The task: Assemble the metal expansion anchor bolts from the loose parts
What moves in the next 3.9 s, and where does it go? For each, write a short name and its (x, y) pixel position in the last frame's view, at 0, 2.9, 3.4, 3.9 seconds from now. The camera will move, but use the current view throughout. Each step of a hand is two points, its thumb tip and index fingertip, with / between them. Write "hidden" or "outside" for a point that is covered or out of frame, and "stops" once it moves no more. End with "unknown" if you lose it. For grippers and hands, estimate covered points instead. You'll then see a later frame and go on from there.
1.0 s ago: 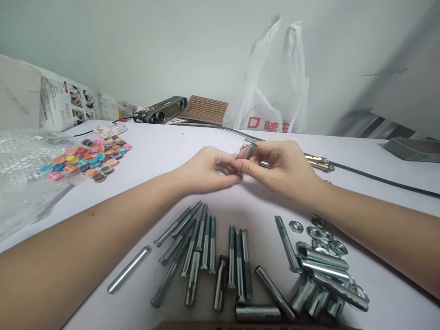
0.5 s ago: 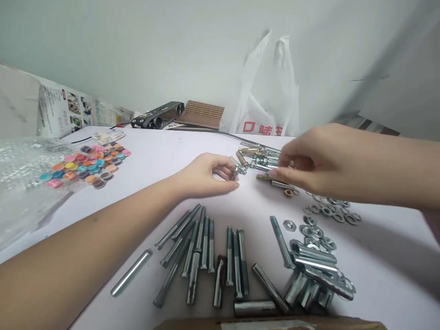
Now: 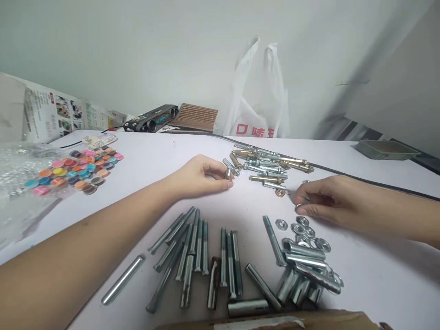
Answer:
thin metal washer: (299, 207) (231, 166) (227, 173) (230, 173)
right hand: (298, 214)/(305, 214) (230, 169)/(232, 167) (228, 171)/(228, 170) unknown

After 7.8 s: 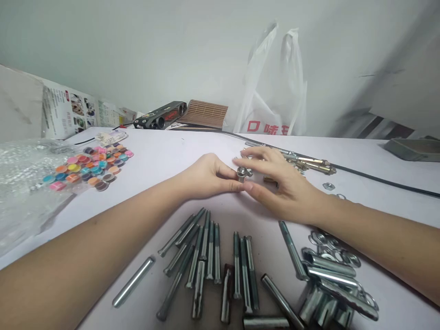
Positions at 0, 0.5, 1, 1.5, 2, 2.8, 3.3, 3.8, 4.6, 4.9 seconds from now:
silver anchor bolt with sleeve: hidden (242, 173) (247, 165) (257, 143) (263, 157) hidden hidden hidden hidden hidden
steel flared bolt: (252, 272) (252, 272) (252, 272) (252, 272) (252, 272) (253, 265) (261, 257) (254, 254) (244, 182) (241, 180)
tarnished expansion sleeve: (227, 294) (227, 294) (227, 294) (227, 294) (227, 294) (227, 294) (227, 294) (227, 294) (228, 301) (230, 243)
silver hex nut: (242, 171) (243, 171) (248, 163) hidden hidden hidden hidden hidden hidden hidden
right hand: (247, 187)/(236, 159) (248, 182)/(233, 166) (251, 169)/(246, 162) (264, 150)/(259, 146) (262, 163)/(256, 155) (255, 235)/(255, 235) (246, 230)/(246, 234) (255, 221)/(248, 234) (244, 305)/(242, 292) (242, 246)/(236, 237)

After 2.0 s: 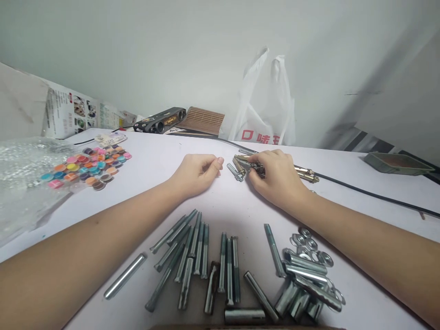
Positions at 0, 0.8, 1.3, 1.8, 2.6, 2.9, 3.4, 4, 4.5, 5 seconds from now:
steel flared bolt: (236, 270) (238, 264) (245, 256) (238, 252) (234, 186) (231, 185) (229, 185) stops
tarnished expansion sleeve: (211, 288) (211, 288) (211, 288) (211, 288) (212, 295) (216, 241) (234, 170) (229, 180) (229, 185) (226, 184)
left hand: (225, 161)/(220, 174) (225, 162)/(214, 186) (227, 167)/(210, 188) (216, 224)/(241, 236) (239, 196)/(232, 198) (236, 198)/(230, 195) (232, 195)/(228, 199) (230, 198)/(228, 199) (236, 199)/(239, 190) (237, 198)/(236, 194)
right hand: (252, 170)/(247, 163) (241, 235)/(241, 236) (233, 231)/(233, 235) (241, 223)/(235, 235) (225, 296)/(225, 286) (226, 242)/(221, 235) (234, 180)/(233, 178) (307, 229)/(306, 219) (314, 236)/(326, 231) (304, 166)/(316, 171)

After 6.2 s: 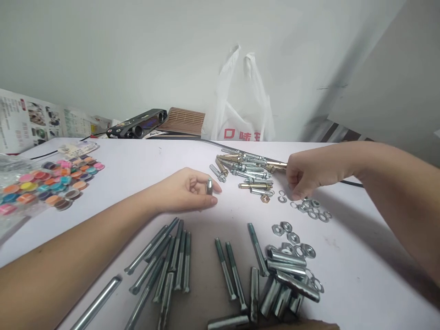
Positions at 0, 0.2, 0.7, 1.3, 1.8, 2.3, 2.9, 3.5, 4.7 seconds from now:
silver hex nut: (278, 229) (278, 229) (278, 229) (278, 229) (278, 229) (256, 213) (213, 180) (213, 181) (214, 184)
thin metal washer: hidden (279, 187) (209, 182) (206, 185) (210, 184) (213, 185) hidden hidden hidden
left hand: (221, 202)/(219, 196) (222, 202)/(219, 199) (221, 201)/(214, 206) (220, 200)/(213, 206) (222, 202)/(224, 189) (221, 200)/(220, 199) (218, 200)/(210, 209) (221, 205)/(206, 210) (219, 200)/(210, 208)
right hand: (297, 198)/(305, 196) (282, 184)/(293, 190) (208, 184)/(216, 183) (204, 185)/(208, 184) unknown

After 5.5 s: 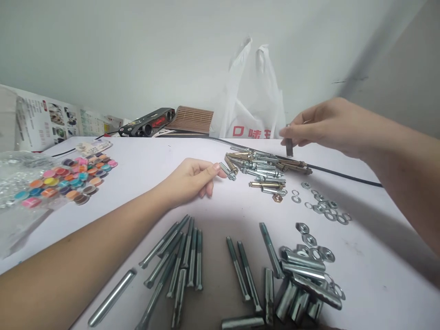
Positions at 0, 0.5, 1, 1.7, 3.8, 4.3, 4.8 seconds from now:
steel flared bolt: (238, 269) (238, 269) (238, 269) (232, 186) (227, 190) stops
silver expansion sleeve: (317, 291) (317, 291) (317, 291) (317, 291) (227, 192) stops
silver hex nut: (302, 227) (302, 227) (302, 227) (302, 227) hidden (301, 230) (270, 199)
left hand: (225, 166)/(225, 181) (225, 168)/(224, 185) (224, 168)/(219, 188) (233, 201)/(232, 195) (232, 207)/(229, 201) (236, 205)/(234, 195) (234, 205)/(231, 201)

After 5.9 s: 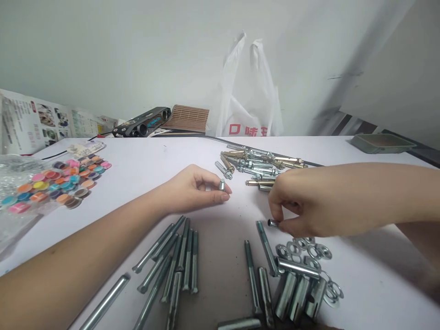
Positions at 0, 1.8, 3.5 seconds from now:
silver hex nut: (272, 223) (269, 235) (269, 235)

